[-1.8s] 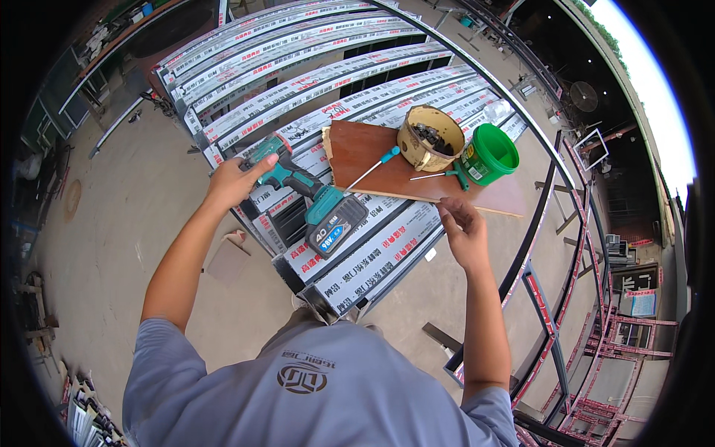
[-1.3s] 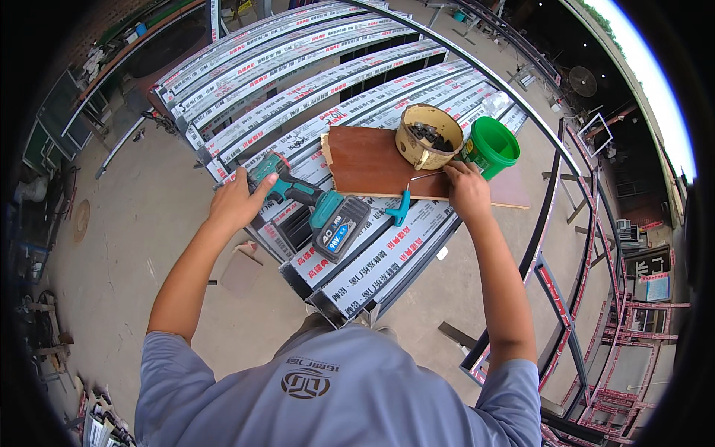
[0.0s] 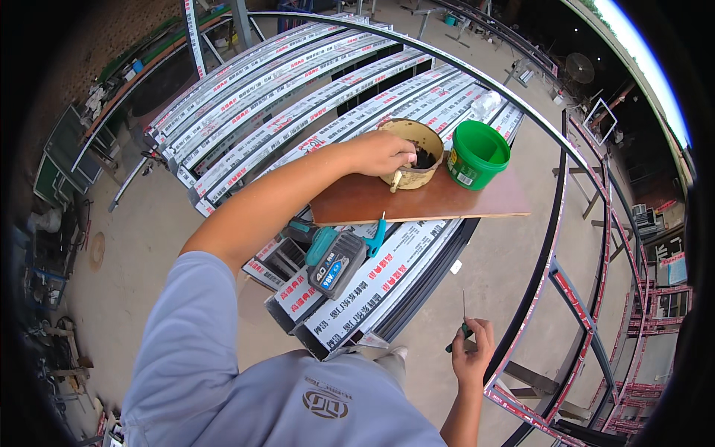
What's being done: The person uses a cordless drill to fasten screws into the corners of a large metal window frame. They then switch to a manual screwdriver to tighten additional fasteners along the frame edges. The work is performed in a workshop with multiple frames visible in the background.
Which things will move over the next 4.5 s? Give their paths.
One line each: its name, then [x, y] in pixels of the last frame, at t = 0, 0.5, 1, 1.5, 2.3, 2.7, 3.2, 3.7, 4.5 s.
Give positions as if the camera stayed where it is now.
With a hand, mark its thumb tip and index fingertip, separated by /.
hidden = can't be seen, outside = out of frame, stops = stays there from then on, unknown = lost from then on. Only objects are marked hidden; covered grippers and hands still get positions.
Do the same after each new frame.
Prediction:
green T-handle hex key: [465, 326] [463, 337] [466, 340] [462, 345] [462, 350] [464, 347] [460, 347] [473, 350] [450, 387]
beige enamel pot with handle: [410, 154] [394, 173] [392, 171] [392, 171] [392, 171] [392, 169] [391, 173] stops
handful of small black and silver window fittings: hidden [401, 176] [402, 138] [392, 135] [377, 130] hidden hidden hidden [321, 303]
left hand: [412, 159]/[408, 162] [388, 177]/[402, 167] [408, 143]/[413, 139] [385, 167]/[384, 163] [396, 115]/[393, 126] [370, 157]/[350, 164] [375, 150]/[355, 150] [386, 201]/[386, 197] [346, 295]/[314, 295]
right hand: [462, 331]/[466, 318] [461, 349]/[465, 337] [464, 351]/[469, 337] [462, 356]/[466, 343] [466, 362]/[470, 349] [467, 360]/[471, 347] [460, 362]/[464, 350] [472, 363]/[477, 351] [430, 385]/[426, 371]

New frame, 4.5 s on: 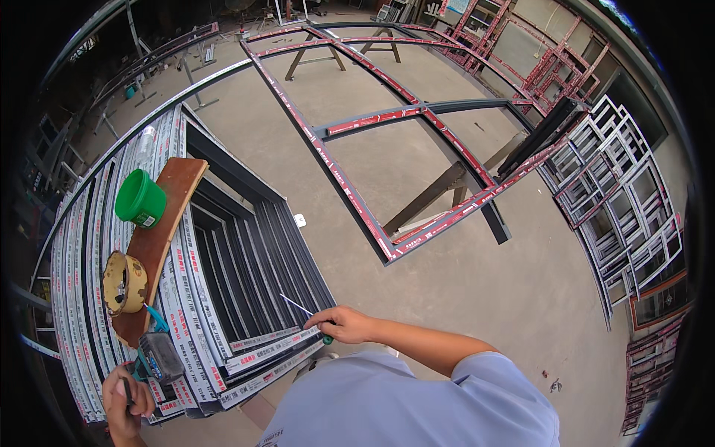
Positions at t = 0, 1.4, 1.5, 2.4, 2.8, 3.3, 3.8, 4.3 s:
green T-handle hex key: [313, 317] [566, 269] [572, 268] [597, 233] [603, 213] [602, 181] [593, 152] [584, 139]
handful of small black and silver window fittings: [127, 392] [556, 269] [564, 266] [571, 221] [589, 198] [596, 178] [586, 149] [581, 136]
small black window fitting: hidden [561, 271] [568, 268] [593, 230] [599, 210] [600, 178] [590, 150] [582, 137]
left hand: [117, 378]/[131, 392] [560, 270]/[554, 276] [568, 266]/[561, 271] [574, 219]/[574, 224] [593, 199]/[592, 203] [598, 178]/[597, 181] [588, 149]/[588, 151] [581, 135]/[580, 137]
right hand: [319, 328]/[305, 325] [562, 272]/[559, 268] [568, 269]/[566, 265] [594, 231]/[593, 230] [599, 211]/[599, 210] [600, 180]/[600, 177] [591, 151]/[591, 148] [583, 138]/[582, 135]

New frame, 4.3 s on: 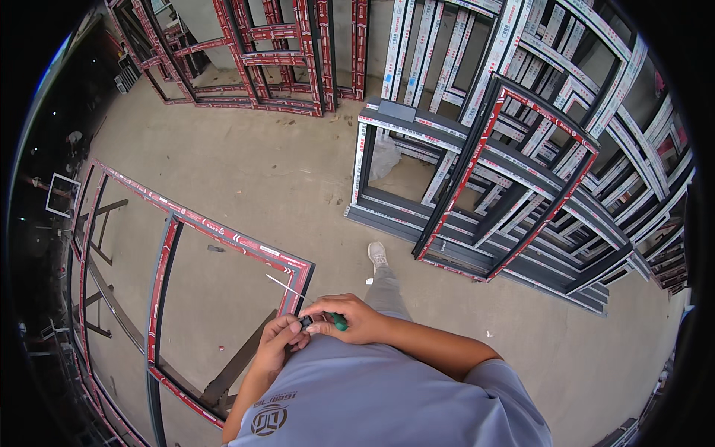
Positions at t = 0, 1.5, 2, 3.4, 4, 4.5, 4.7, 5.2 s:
green T-handle hex key: [326, 314] [341, 190] [335, 202] [222, 432] hidden hidden hidden hidden
handful of small black and silver window fittings: [293, 339] [319, 217] [314, 228] outside outside outside stops
small black window fitting: [306, 322] [314, 237] [310, 248] [242, 426] outside outside outside outside
left hand: [296, 322]/[299, 333] [314, 205]/[318, 220] [313, 216]/[317, 231] outside outside outside stops
right hand: [314, 329]/[303, 314] [334, 193]/[323, 188] [329, 206]/[318, 203] [238, 438]/outside unknown

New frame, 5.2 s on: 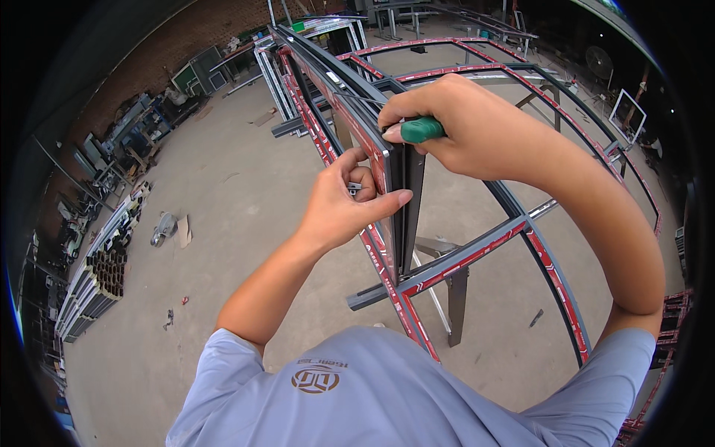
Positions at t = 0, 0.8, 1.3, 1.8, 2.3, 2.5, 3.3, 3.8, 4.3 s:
green T-handle hex key: [408, 127] [314, 80] [433, 120] [419, 123] [435, 134] [478, 159] [456, 353] [448, 424] outside
handful of small black and silver window fittings: [354, 189] [355, 190] [354, 191] [344, 189] [349, 192] [348, 200] [410, 317] [427, 397] outside
small black window fitting: [387, 130] [356, 99] [335, 80] [335, 80] [335, 80] [335, 80] [335, 80] hidden hidden
left hand: [405, 198]/[382, 154] [402, 196]/[379, 154] [402, 196]/[377, 155] [382, 188]/[370, 169] [397, 196]/[379, 160] [392, 204]/[372, 168] [425, 304]/[429, 317] [450, 400]/[445, 404] outside
right hand: [399, 137]/[396, 128] [286, 81]/[307, 78] [393, 113]/[416, 119] [369, 128]/[405, 123] [388, 129]/[415, 127] [459, 137]/[457, 144] [448, 339]/[448, 336] [435, 411]/[449, 405] outside

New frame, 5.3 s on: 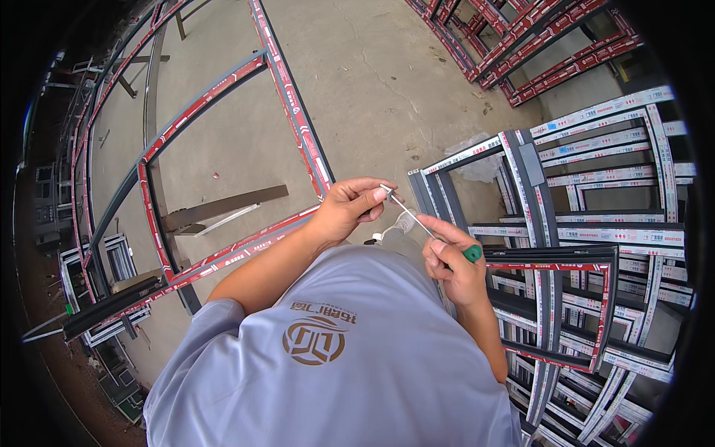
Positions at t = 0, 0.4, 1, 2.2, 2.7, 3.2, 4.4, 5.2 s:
green T-handle hex key: [449, 242] [505, 228] [527, 184] outside outside outside [212, 44] [231, 36]
handful of small black and silver window fittings: hidden hidden hidden outside outside outside [257, 24] [283, 29]
small silver metal fitting: [387, 190] [458, 178] [487, 146] outside outside outside [245, 30] [267, 30]
left hand: [381, 191]/[394, 188] [458, 175]/[461, 178] [489, 141]/[491, 147] outside outside outside [239, 30]/[246, 30] [262, 28]/[267, 30]
right hand: [436, 245]/[418, 218] [499, 232]/[491, 202] [517, 196]/[517, 175] outside outside outside [222, 38]/[231, 37] [245, 34]/[250, 34]

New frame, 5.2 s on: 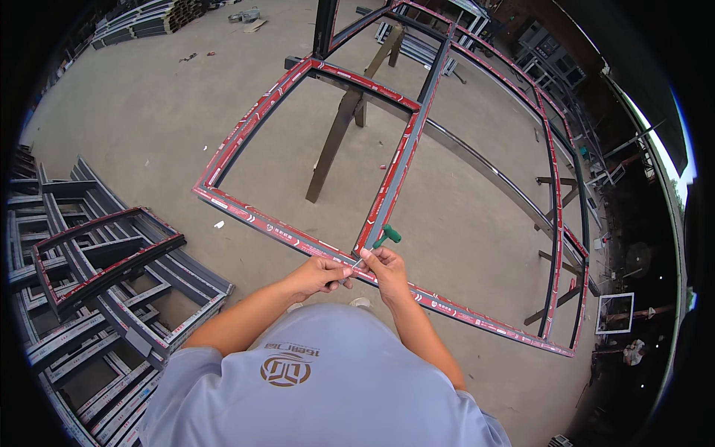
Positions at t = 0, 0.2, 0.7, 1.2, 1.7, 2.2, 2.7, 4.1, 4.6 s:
green T-handle hex key: [380, 241] [365, 240] [342, 231] [360, 237] [398, 251] [454, 282] [479, 298] [485, 200] [435, 175]
handful of small black and silver window fittings: [332, 284] [323, 287] [310, 289] [340, 300] hidden hidden hidden hidden hidden
small silver metal fitting: [349, 273] [337, 272] [323, 273] [352, 286] [375, 285] [423, 300] [454, 322] [465, 232] [439, 210]
left hand: [350, 268]/[354, 275] [339, 271]/[345, 280] [319, 272]/[331, 276] [351, 281]/[354, 285] [386, 289]/[371, 280] [423, 284]/[409, 282] [361, 245]/[345, 247] [377, 255]/[355, 254] [379, 251]/[358, 251]
right hand: [363, 252]/[363, 258] [352, 252]/[353, 256] [332, 246]/[333, 253] [356, 254]/[350, 260] [385, 265]/[377, 270] [441, 287]/[434, 291] [467, 307]/[462, 311] [474, 213]/[470, 219] [435, 192]/[432, 197]

